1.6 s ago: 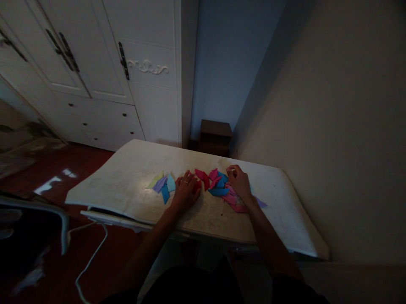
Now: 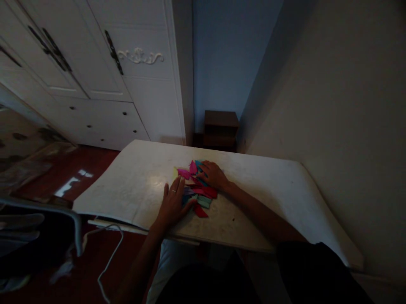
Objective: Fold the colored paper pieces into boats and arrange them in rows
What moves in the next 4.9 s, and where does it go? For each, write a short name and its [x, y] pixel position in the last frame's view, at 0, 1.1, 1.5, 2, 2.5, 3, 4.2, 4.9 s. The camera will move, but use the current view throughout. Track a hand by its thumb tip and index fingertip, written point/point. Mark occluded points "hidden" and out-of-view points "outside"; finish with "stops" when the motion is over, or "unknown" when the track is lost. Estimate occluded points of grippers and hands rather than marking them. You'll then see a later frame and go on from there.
yellow folded paper: [175, 173] [155, 179] stops
lavender folded paper: [189, 191] [181, 199] [178, 203] stops
blue folded paper: [187, 199] [172, 211] stops
red folded paper: [200, 211] [187, 228] stops
magenta folded paper: [193, 167] hidden hidden hidden hidden hidden [175, 166] [183, 165]
magenta folded paper: [184, 173] hidden hidden hidden [190, 185] [185, 181] [169, 187] [169, 187]
blue folded paper: [199, 165] [186, 171] [190, 174] [196, 175] [204, 176] hidden [211, 172] [210, 172]
blue folded paper: [229, 194] [229, 194] [208, 184] [190, 175] [193, 178] [198, 180] [191, 175] [191, 175]
pink folded paper: hidden [231, 197] [225, 197] [218, 197] [210, 196] stops
lavender folded paper: [280, 212] [280, 212] [199, 168] stops
left hand: [194, 200]/[185, 178] [191, 177]/[183, 162] [194, 178]/[191, 169] [190, 172]/[190, 170] [198, 192]/[195, 172] [194, 183]/[193, 175] [170, 161]/[170, 163] [184, 171]/[185, 164]
right hand: [197, 176]/[198, 166] [233, 211]/[235, 186] [197, 199]/[198, 172] [196, 182]/[196, 173] [212, 167]/[213, 160] unknown

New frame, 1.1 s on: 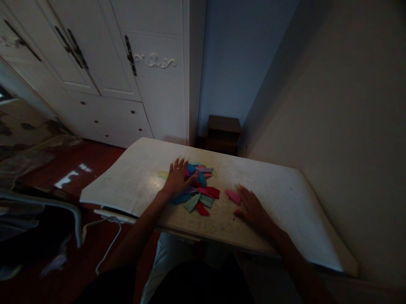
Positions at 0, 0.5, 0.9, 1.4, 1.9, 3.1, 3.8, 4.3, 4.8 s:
magenta folded paper: hidden hidden hidden [194, 183] [190, 179] [175, 183] stops
blue folded paper: [192, 169] [195, 172] [201, 173] [209, 174] hidden [216, 171] stops
blue folded paper: [201, 179] [198, 176] [196, 174] [198, 176] [203, 178] [196, 174] [196, 174] [196, 175] [193, 175]
pink folded paper: [233, 197] [227, 196] [221, 195] [213, 194] stops
left hand: [196, 176]/[188, 161] [197, 177]/[195, 168] [194, 171]/[195, 170] [201, 190]/[199, 171] [197, 182]/[197, 174] [177, 159]/[177, 161] [189, 169]/[190, 163] [196, 180]/[198, 173] [192, 179]/[197, 173]
right hand: [234, 211]/[237, 188] [199, 197]/[202, 171] [200, 181]/[200, 173] [216, 167]/[218, 161] unknown

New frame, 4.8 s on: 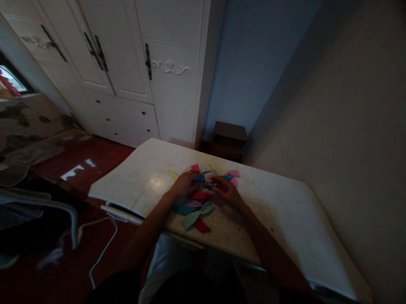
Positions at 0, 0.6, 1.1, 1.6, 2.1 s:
lavender folded paper: [192, 204] [192, 204] [192, 204] [192, 199] [192, 194]
blue folded paper: [184, 210] [184, 210] [184, 210] [186, 203] [188, 197]
red folded paper: [202, 226] [202, 226] [202, 226] [202, 226] [197, 209]
magenta folded paper: [182, 186] [182, 186] [182, 186] [182, 186] [171, 182]
left hand: [199, 184]/[204, 177] [202, 185]/[204, 178] [198, 179]/[201, 177] [199, 213]/[205, 199] [193, 201]/[193, 187]
right hand: [213, 189]/[211, 177] [222, 168]/[223, 160] [223, 176]/[221, 168] [203, 206]/[201, 190] [209, 198]/[205, 196]

